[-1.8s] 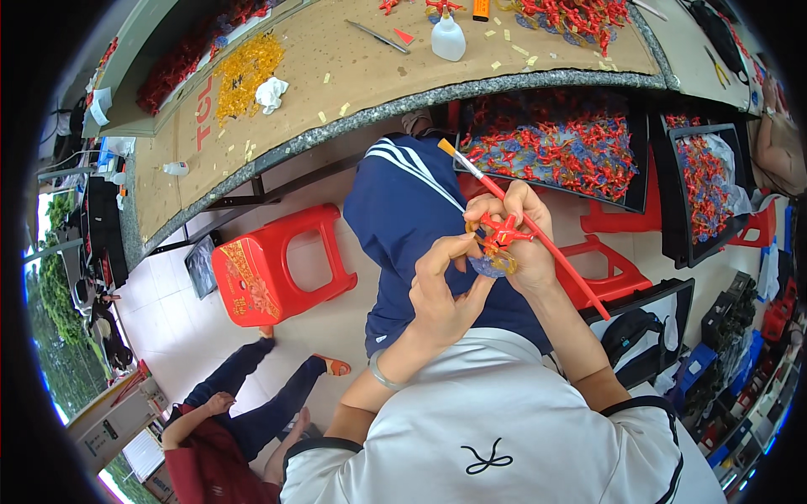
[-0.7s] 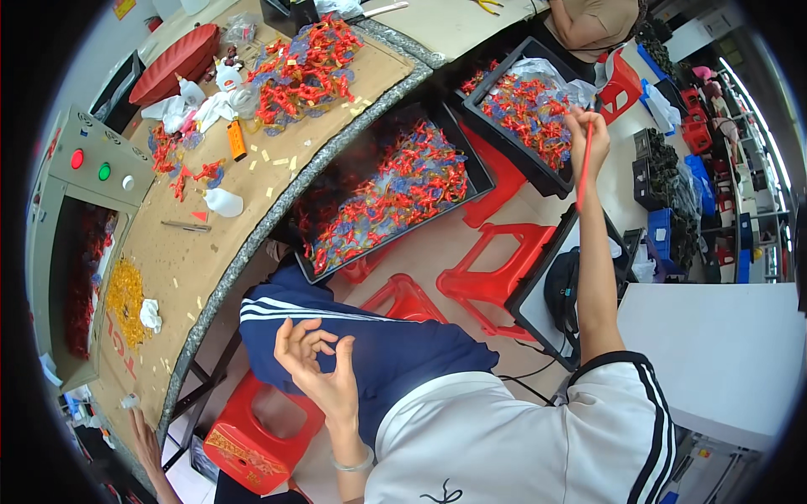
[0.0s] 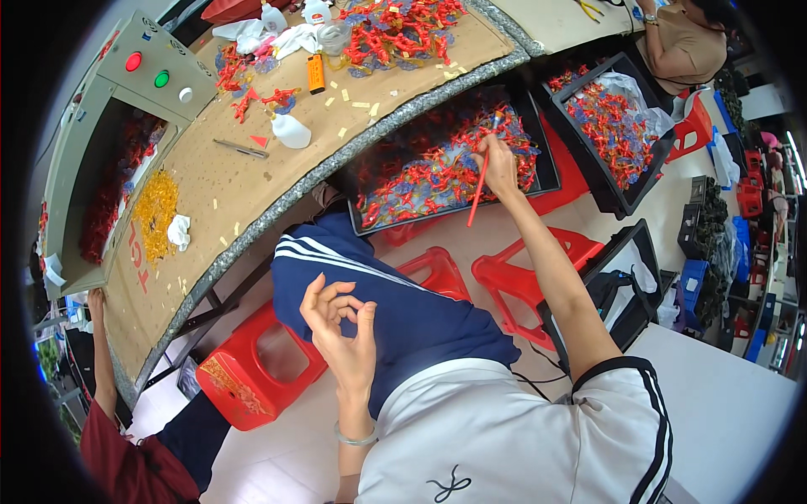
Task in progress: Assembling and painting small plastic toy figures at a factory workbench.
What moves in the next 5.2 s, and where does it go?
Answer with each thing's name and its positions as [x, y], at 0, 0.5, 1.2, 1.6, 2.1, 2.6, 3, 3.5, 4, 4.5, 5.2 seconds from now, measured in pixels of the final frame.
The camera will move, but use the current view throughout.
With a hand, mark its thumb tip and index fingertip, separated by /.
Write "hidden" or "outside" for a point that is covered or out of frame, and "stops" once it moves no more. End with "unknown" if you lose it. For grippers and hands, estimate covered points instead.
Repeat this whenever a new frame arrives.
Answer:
red-handled paintbrush: [482, 178] [491, 177] [441, 273] [412, 258] [410, 263] [426, 289] [421, 278] [418, 297] [425, 286] [423, 285] [416, 286]
red toy figure with blue base: hidden [483, 147] [348, 286] [355, 304] [366, 304] [365, 307] [371, 313] [364, 315] [361, 320] stops
left hand: [368, 303]/[326, 277] [378, 303]/[344, 275] [349, 295]/[348, 265] [373, 309]/[365, 283] [376, 316]/[363, 296] [373, 321]/[358, 292] [376, 327]/[357, 295] [372, 325]/[352, 291] [371, 328]/[339, 297] stops
right hand: [476, 156]/[487, 148] [475, 152]/[492, 148] [402, 263]/[386, 241] [388, 297]/[374, 280] [366, 312]/[372, 293] [362, 334]/[371, 311] [359, 334]/[374, 318] [367, 319]/[366, 308] [357, 300]/[386, 279] stops

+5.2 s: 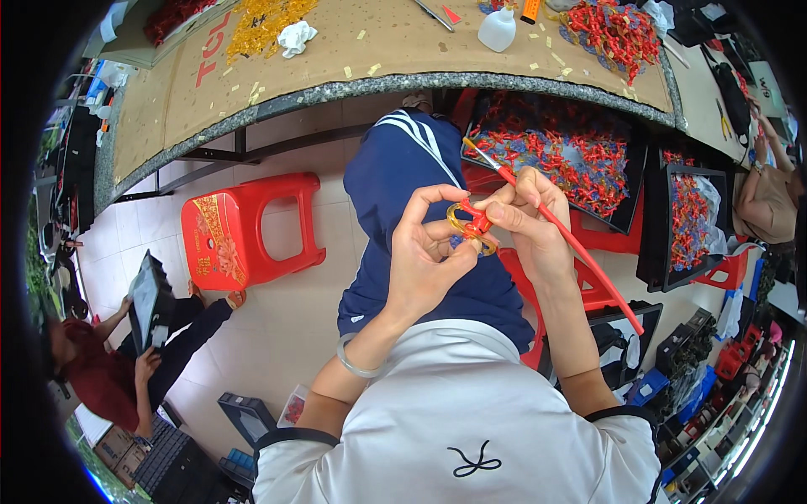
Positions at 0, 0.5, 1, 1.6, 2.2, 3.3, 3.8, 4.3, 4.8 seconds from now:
red-handled paintbrush: [562, 229] [609, 218] [620, 270] [561, 240] [567, 224] [581, 328] [622, 281] [637, 251] [636, 249]
red toy figure with blue base: [473, 227] [466, 220] [466, 218] [470, 222] [492, 217] [469, 216] stops
left hand: [475, 245]/[462, 196] [466, 237]/[457, 195] [464, 235]/[464, 212] [464, 232]/[454, 189] [485, 239]/[488, 198] [476, 238]/[466, 202] [469, 238]/[454, 203] [476, 246]/[459, 207] [475, 242]/[457, 205]
right hand: [491, 204]/[531, 202] [590, 196]/[549, 154] [526, 250]/[521, 235] [495, 208]/[526, 203] [518, 196]/[534, 192] [486, 267]/[499, 239] [514, 223]/[520, 216] [516, 244]/[515, 238] [532, 229]/[522, 218]

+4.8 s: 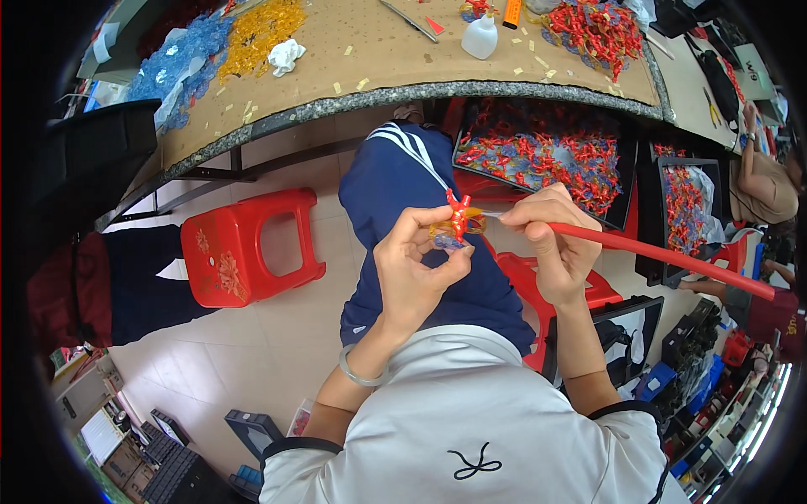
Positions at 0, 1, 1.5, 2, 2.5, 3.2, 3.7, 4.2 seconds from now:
red-handled paintbrush: [623, 243] [627, 257] [554, 236] [555, 244] [563, 235] [439, 52] [352, 35] [352, 35]
red toy figure with blue base: [456, 222] [452, 217] [460, 217] [469, 225] [471, 234] [387, 210] [357, 219] [397, 200]
small white glue bottle: [480, 37] [480, 37] [480, 37] [480, 37] [480, 37] [480, 37] [480, 37] [502, 95]
left hand: [469, 247]/[450, 212] [461, 243]/[445, 207] [439, 223]/[462, 210] [456, 226]/[478, 222] [467, 239]/[480, 226] [386, 219]/[366, 175] [351, 226]/[349, 196] [399, 207]/[395, 174]
right hand: [521, 231]/[512, 221] [507, 241]/[504, 232] [500, 202]/[502, 200] [489, 210]/[515, 214] [490, 212]/[525, 214] [426, 112]/[443, 125] [475, 43]/[513, 32] [488, 103]/[504, 72]

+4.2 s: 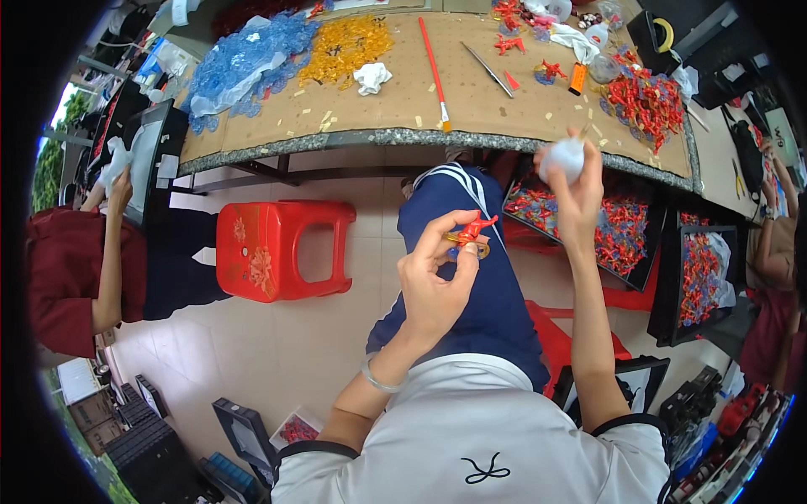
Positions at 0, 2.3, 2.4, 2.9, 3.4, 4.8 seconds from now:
red toy figure with blue base: [468, 237] [491, 243] [491, 243] [491, 243] [488, 240] [517, 270]
small white glue bottle: [564, 159] [548, 279] [548, 279] [549, 278] [584, 241] [556, 98]
left hand: [469, 243]/[470, 214] [487, 250]/[490, 219] [487, 250]/[490, 219] [488, 250]/[491, 219] [486, 251]/[476, 208] [516, 283]/[511, 275]
right hand: [552, 164]/[568, 138] [530, 288]/[557, 260] [531, 288]/[557, 259] [530, 289]/[557, 259] [562, 251]/[584, 217] [528, 274]/[528, 261]

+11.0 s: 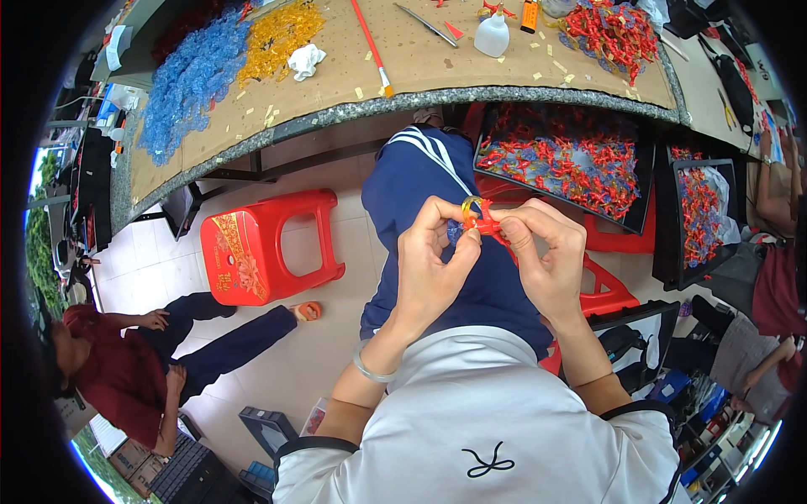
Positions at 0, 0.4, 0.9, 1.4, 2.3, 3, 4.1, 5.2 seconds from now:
left hand: [477, 230]/[469, 223] [475, 232]/[467, 223] [471, 225]/[467, 218] [468, 216]/[464, 210] [472, 221]/[462, 206] [474, 225]/[462, 210] [481, 230]/[470, 208] [474, 218]/[470, 212]
right hand: [506, 216]/[497, 212] [504, 216]/[495, 212] [502, 211]/[494, 209] [503, 204]/[499, 207] [488, 227]/[484, 197] [486, 225]/[483, 199] [501, 210]/[491, 194] [515, 197]/[502, 208]

